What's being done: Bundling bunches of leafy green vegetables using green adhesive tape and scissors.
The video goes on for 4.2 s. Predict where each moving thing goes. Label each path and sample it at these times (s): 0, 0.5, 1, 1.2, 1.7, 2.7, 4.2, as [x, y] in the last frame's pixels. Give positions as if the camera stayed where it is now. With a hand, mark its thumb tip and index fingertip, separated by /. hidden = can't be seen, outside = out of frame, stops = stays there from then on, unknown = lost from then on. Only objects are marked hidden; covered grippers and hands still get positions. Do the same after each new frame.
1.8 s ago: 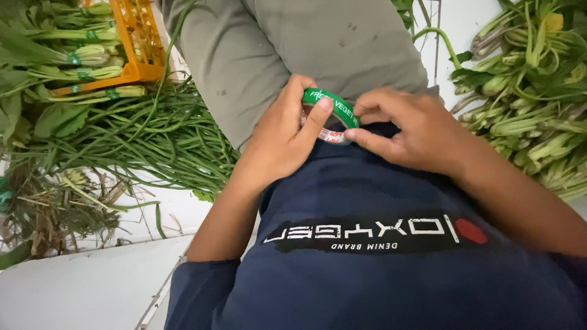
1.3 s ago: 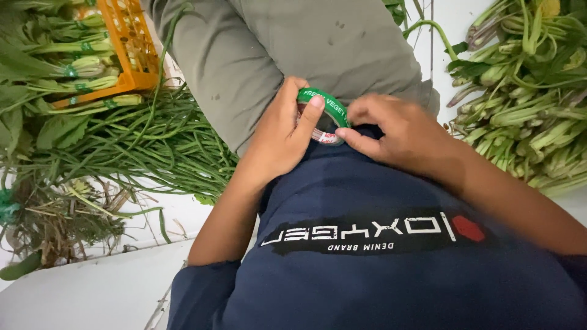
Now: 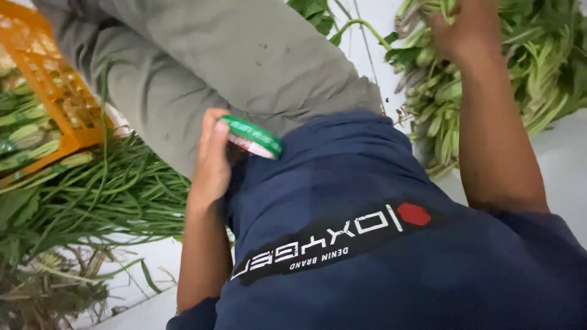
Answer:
green printed tape roll: [250, 138] [248, 134] [243, 145] [258, 158] [254, 162] [253, 159] [260, 143]
slim bunch of leafy greens: hidden hidden hidden [360, 136] [324, 168] [297, 155] [289, 123]
left hand: [220, 126]/[231, 116] [216, 117]/[230, 114] [209, 132]/[223, 122] [241, 155]/[246, 135] [240, 160]/[241, 142] [268, 174]/[252, 152] [267, 142]/[258, 135]
right hand: [429, 15]/[447, 5] [458, 8]/outside unknown

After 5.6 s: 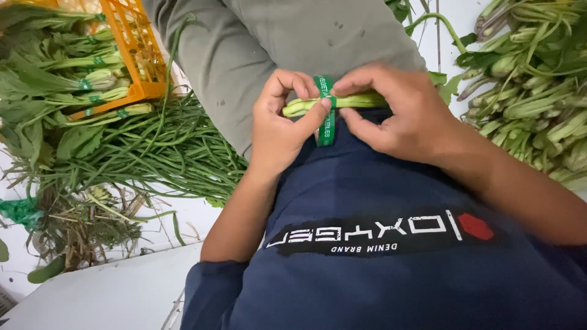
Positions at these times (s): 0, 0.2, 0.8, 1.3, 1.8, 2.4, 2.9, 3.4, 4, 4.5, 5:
green printed tape roll: [324, 112] [322, 112] [324, 112] [323, 103] [321, 101] [322, 97] [321, 99] [321, 100] [321, 101] [323, 98] [318, 94]
slim bunch of leafy greens: [362, 101] [358, 105] [354, 110] [350, 110] [355, 105] [352, 110] [351, 109] [352, 103] [343, 123] [350, 114] [370, 86]
left hand: [324, 106]/[304, 97] [321, 101]/[305, 89] [329, 136]/[305, 81] [341, 126]/[335, 78] [339, 122]/[332, 75] [344, 129]/[327, 69] [342, 128]/[326, 70] [345, 131]/[327, 70] [341, 132]/[325, 71] [345, 129]/[326, 71] [364, 120]/[303, 30]
right hand: [350, 112]/[344, 87] [347, 116]/[337, 98] [342, 116]/[330, 98] [342, 114]/[335, 104] [339, 111]/[333, 98] [343, 114]/[337, 107] [340, 122]/[338, 102] [338, 115]/[334, 94] [341, 127]/[332, 117] [342, 126]/[339, 107] [371, 99]/[373, 86]

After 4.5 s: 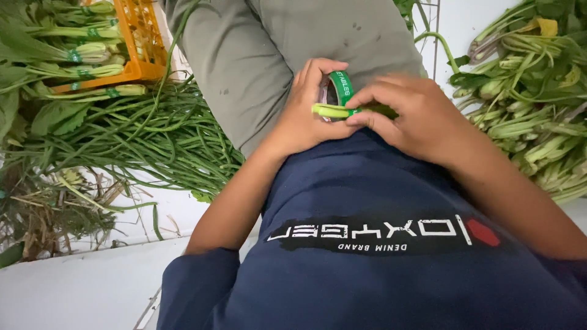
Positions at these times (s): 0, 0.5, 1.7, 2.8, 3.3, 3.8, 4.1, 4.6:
green printed tape roll: [337, 93] [342, 86] [333, 105] [339, 113] [348, 114] stops
slim bunch of leafy greens: [365, 111] [376, 90] [327, 117] [388, 81] [401, 86] [407, 70] [393, 66] [390, 66]
scissors with black and orange handles: hidden hidden hidden hidden [434, 115] [441, 99] [476, 72] [423, 114]
left hand: [355, 126]/[343, 66] [382, 117]/[339, 18] [353, 139]/[338, 51] [324, 109]/[315, 93] [332, 107]/[319, 98] [335, 98]/[328, 97] [330, 103]/[326, 99] [331, 101]/[324, 97]
right hand: [356, 122]/[355, 103] [394, 96]/[396, 83] [388, 108]/[387, 98] [491, 37]/[496, 44] [436, 121]/[434, 114] [437, 118]/[441, 101] [484, 64]/[490, 48] [456, 141]/[436, 100]

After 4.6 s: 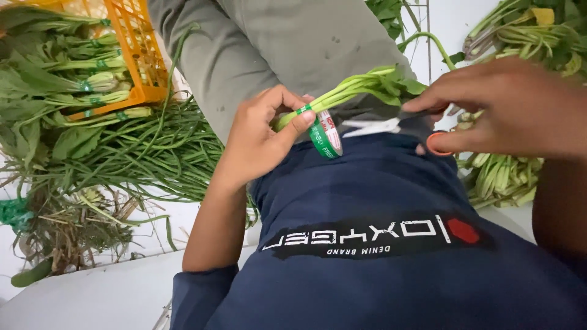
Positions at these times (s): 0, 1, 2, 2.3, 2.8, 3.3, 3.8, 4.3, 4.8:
green printed tape roll: [325, 134] [323, 131] [316, 117] [313, 114] [356, 115] [359, 89] [337, 114] [338, 136] [331, 129]
slim bunch of leafy greens: [349, 90] [337, 80] [281, 27] [271, 27] [68, 72] [52, 85] stops
scissors with black and orange handles: [404, 125] [375, 117] [433, 94] stops
left hand: [309, 120]/[302, 116] [298, 98]/[299, 117] [270, 72]/[290, 71] [267, 73]/[290, 80] [33, 63]/[19, 50] [95, 83]/[75, 77] [342, 153]/[331, 75] [341, 195]/[339, 93] [342, 170]/[329, 88]
right hand: [438, 148]/[415, 110] [417, 131]/[387, 99] [410, 82]/[410, 77] [329, 150]/[331, 141] [357, 157]/[349, 147] [350, 135]/[343, 127] [343, 159]/[341, 146] [352, 175]/[339, 158] [350, 181]/[332, 149]

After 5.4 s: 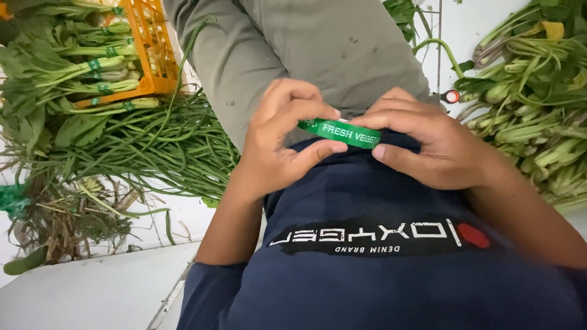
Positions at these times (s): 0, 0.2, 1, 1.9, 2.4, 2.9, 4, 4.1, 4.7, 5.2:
green printed tape roll: [339, 133] [343, 134] [335, 142] [361, 95] [363, 105] [350, 113] [341, 118] [344, 117] [346, 117] [341, 119]
left hand: [344, 147]/[336, 117] [341, 146]/[340, 117] [338, 157]/[331, 127] [348, 135]/[334, 90] [348, 130]/[340, 108] [324, 127]/[323, 121] [330, 91]/[324, 106] [328, 98]/[318, 111] [330, 102]/[316, 102] [328, 102]/[316, 101]
right hand: [381, 154]/[353, 131] [379, 154]/[352, 129] [370, 169]/[363, 149] [368, 149]/[373, 137] [352, 147]/[366, 139] [352, 152]/[359, 145] [361, 138]/[361, 118] [416, 94]/[414, 80] [511, 97]/[536, 75] [582, 62]/outside

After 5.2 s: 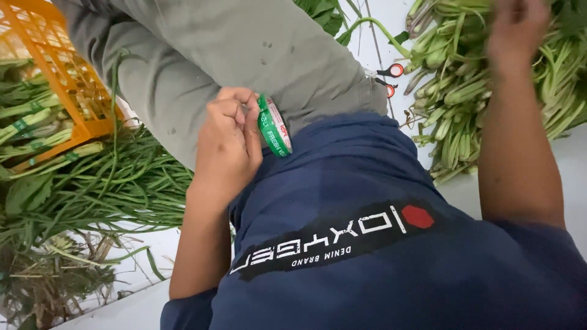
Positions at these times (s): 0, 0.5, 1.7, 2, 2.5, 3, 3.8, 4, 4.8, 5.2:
green printed tape roll: [273, 126] [266, 128] [263, 135] [264, 133] [273, 133] stops
thick bunch of leafy greens: hidden hidden hidden outside [272, 67] [268, 89] [280, 94] [280, 96] [266, 104] [266, 104]
left hand: [257, 112]/[241, 116] [254, 116]/[234, 115] [247, 113]/[236, 126] [248, 112]/[243, 114] [266, 118]/[259, 121] [271, 116]/[268, 116] [259, 106]/[244, 135] [260, 110]/[221, 136] [287, 136]/[267, 90] [289, 131]/[277, 95]
right hand: [507, 5]/[513, 0] [443, 3]/outside unknown

